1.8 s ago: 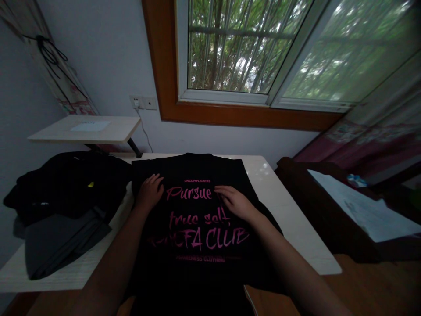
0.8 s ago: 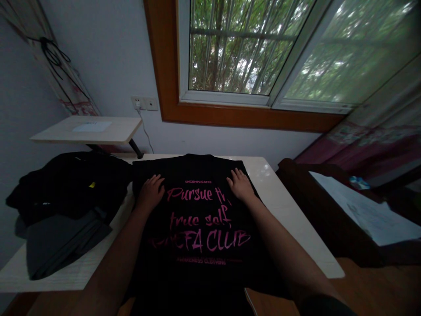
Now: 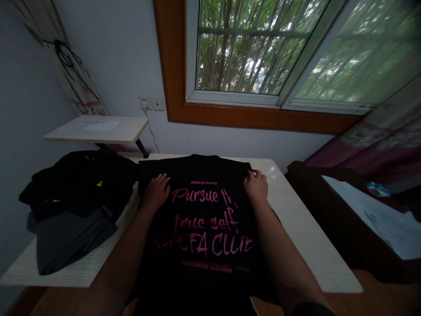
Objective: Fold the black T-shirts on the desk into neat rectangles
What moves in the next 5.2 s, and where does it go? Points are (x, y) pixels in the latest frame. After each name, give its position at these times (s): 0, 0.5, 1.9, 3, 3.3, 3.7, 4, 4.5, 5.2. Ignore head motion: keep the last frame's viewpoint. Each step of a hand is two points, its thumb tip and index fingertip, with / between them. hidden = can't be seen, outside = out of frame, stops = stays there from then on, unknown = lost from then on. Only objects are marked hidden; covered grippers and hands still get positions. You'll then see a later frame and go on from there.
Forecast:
left hand: (168, 186)/(171, 179) (171, 189)/(174, 182) (151, 180)/(149, 166) (140, 173)/(135, 164) (155, 181)/(151, 173) (148, 179)/(149, 174) (168, 198)/(179, 193) (158, 207)/(166, 192) (153, 205)/(161, 197)
right hand: (248, 177)/(248, 171) (256, 183)/(260, 180) (235, 183)/(234, 177) (237, 185)/(234, 181) (237, 185)/(234, 181) (237, 185)/(233, 181) (237, 186)/(234, 181) (220, 189)/(217, 185) (177, 214)/(178, 212)

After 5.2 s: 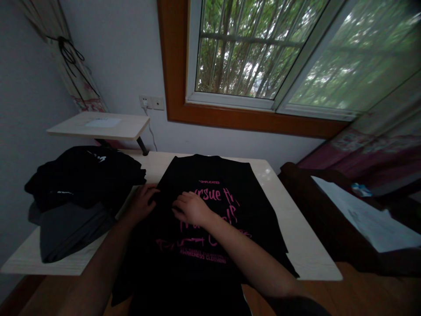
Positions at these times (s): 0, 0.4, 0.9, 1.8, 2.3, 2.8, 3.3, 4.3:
left hand: (152, 200)/(160, 193) (152, 200)/(161, 193) (152, 203)/(165, 194) (171, 171)/(170, 168) (173, 167)/(178, 160) (175, 161)/(177, 160) (189, 176)/(189, 168) (161, 178)/(159, 172)
right hand: (175, 208)/(176, 206) (196, 183)/(196, 176) (204, 188)/(203, 180) (203, 189)/(200, 182) (202, 189)/(198, 186) (204, 189)/(197, 186) (203, 189)/(197, 185) (249, 183)/(247, 179)

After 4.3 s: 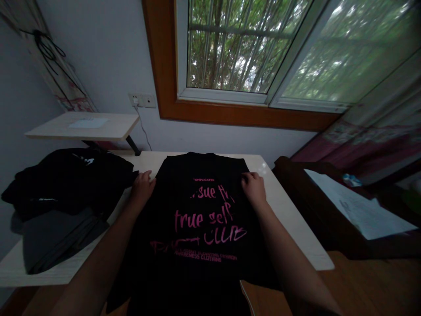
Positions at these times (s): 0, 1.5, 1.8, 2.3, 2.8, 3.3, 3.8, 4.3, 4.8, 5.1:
black T-shirt with pink lettering: (199, 219) (194, 210) (195, 208) stops
left hand: (155, 178)/(153, 172) (149, 175)/(148, 169) (150, 171)/(150, 163) (153, 171)/(151, 163) (138, 193)/(140, 186) (169, 195)/(172, 185) (167, 200)/(167, 188) (151, 206)/(152, 194) (152, 186)/(152, 177) (153, 181)/(152, 173)
right hand: (243, 180)/(242, 175) (243, 177)/(241, 174) (243, 173)/(240, 172) (243, 170)/(243, 167) (251, 190)/(252, 185) (221, 189)/(220, 179) (224, 196)/(226, 185) (243, 197)/(245, 188) (239, 184)/(242, 177) (241, 179)/(242, 175)

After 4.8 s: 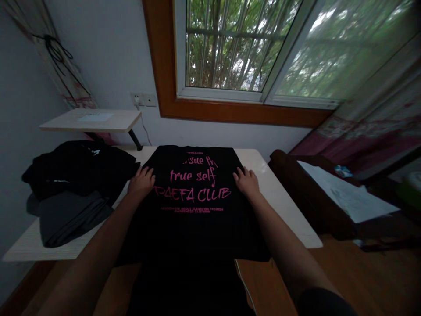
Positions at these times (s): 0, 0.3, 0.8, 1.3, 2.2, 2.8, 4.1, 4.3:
left hand: (154, 176)/(153, 169) (154, 172)/(153, 166) (156, 170)/(155, 169) (152, 168)/(152, 165) (160, 162)/(163, 163) (165, 164)/(167, 154) (160, 167)/(161, 166) (162, 167)/(163, 166)
right hand: (235, 174)/(239, 168) (237, 170)/(239, 167) (238, 168)/(238, 166) (238, 169)/(239, 166) (237, 165)/(237, 161) (237, 165)/(237, 161) (188, 159)/(186, 154) (191, 157)/(188, 152)

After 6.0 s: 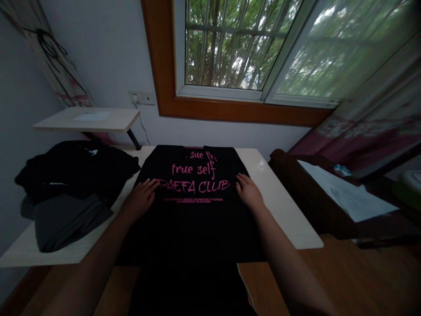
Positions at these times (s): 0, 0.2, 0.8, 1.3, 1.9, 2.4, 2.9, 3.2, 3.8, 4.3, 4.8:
left hand: (154, 194)/(160, 184) (149, 196)/(154, 187) (136, 198)/(141, 187) (134, 198)/(138, 189) (132, 198)/(139, 191) (134, 195)/(132, 187) (134, 197)/(134, 190) (134, 197)/(134, 189) (138, 198)/(132, 184) (134, 206)/(135, 194) (128, 217)/(133, 209)
right hand: (237, 183)/(236, 176) (242, 185)/(241, 178) (252, 192)/(251, 184) (252, 192)/(253, 183) (253, 191)/(252, 184) (253, 192)/(252, 185) (252, 192)/(252, 185) (252, 193)/(252, 185) (251, 194)/(251, 186) (254, 197)/(254, 190) (257, 202)/(257, 196)

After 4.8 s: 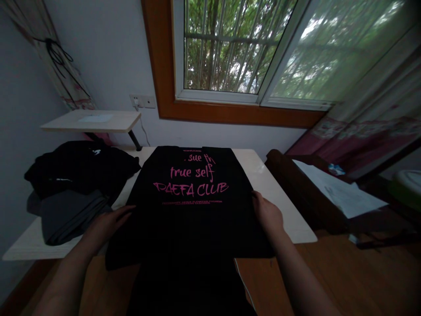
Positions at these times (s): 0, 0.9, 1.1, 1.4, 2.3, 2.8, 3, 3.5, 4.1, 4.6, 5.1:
black T-shirt with pink lettering: (191, 197) (187, 197) (183, 197) (174, 197) (172, 195) (172, 197) (173, 198) (172, 197) (175, 203) (176, 203) (179, 210)
left hand: (129, 214)/(134, 207) (153, 179)/(156, 178) (155, 180)/(158, 179) (154, 181)/(158, 180) (154, 181)/(157, 181) (153, 180)/(157, 180) (153, 180)/(157, 180) (145, 181)/(143, 174) (147, 203)/(147, 196) (146, 197)/(150, 187) (145, 195)/(148, 190)
right hand: (254, 199)/(254, 193) (233, 169)/(232, 161) (208, 156)/(205, 150) (172, 174)/(169, 168) (178, 197)/(173, 195) (205, 173)/(208, 165) (200, 176)/(205, 167) (199, 194)/(199, 184) (208, 215)/(206, 213) (213, 195)/(210, 188) (216, 188)/(215, 185)

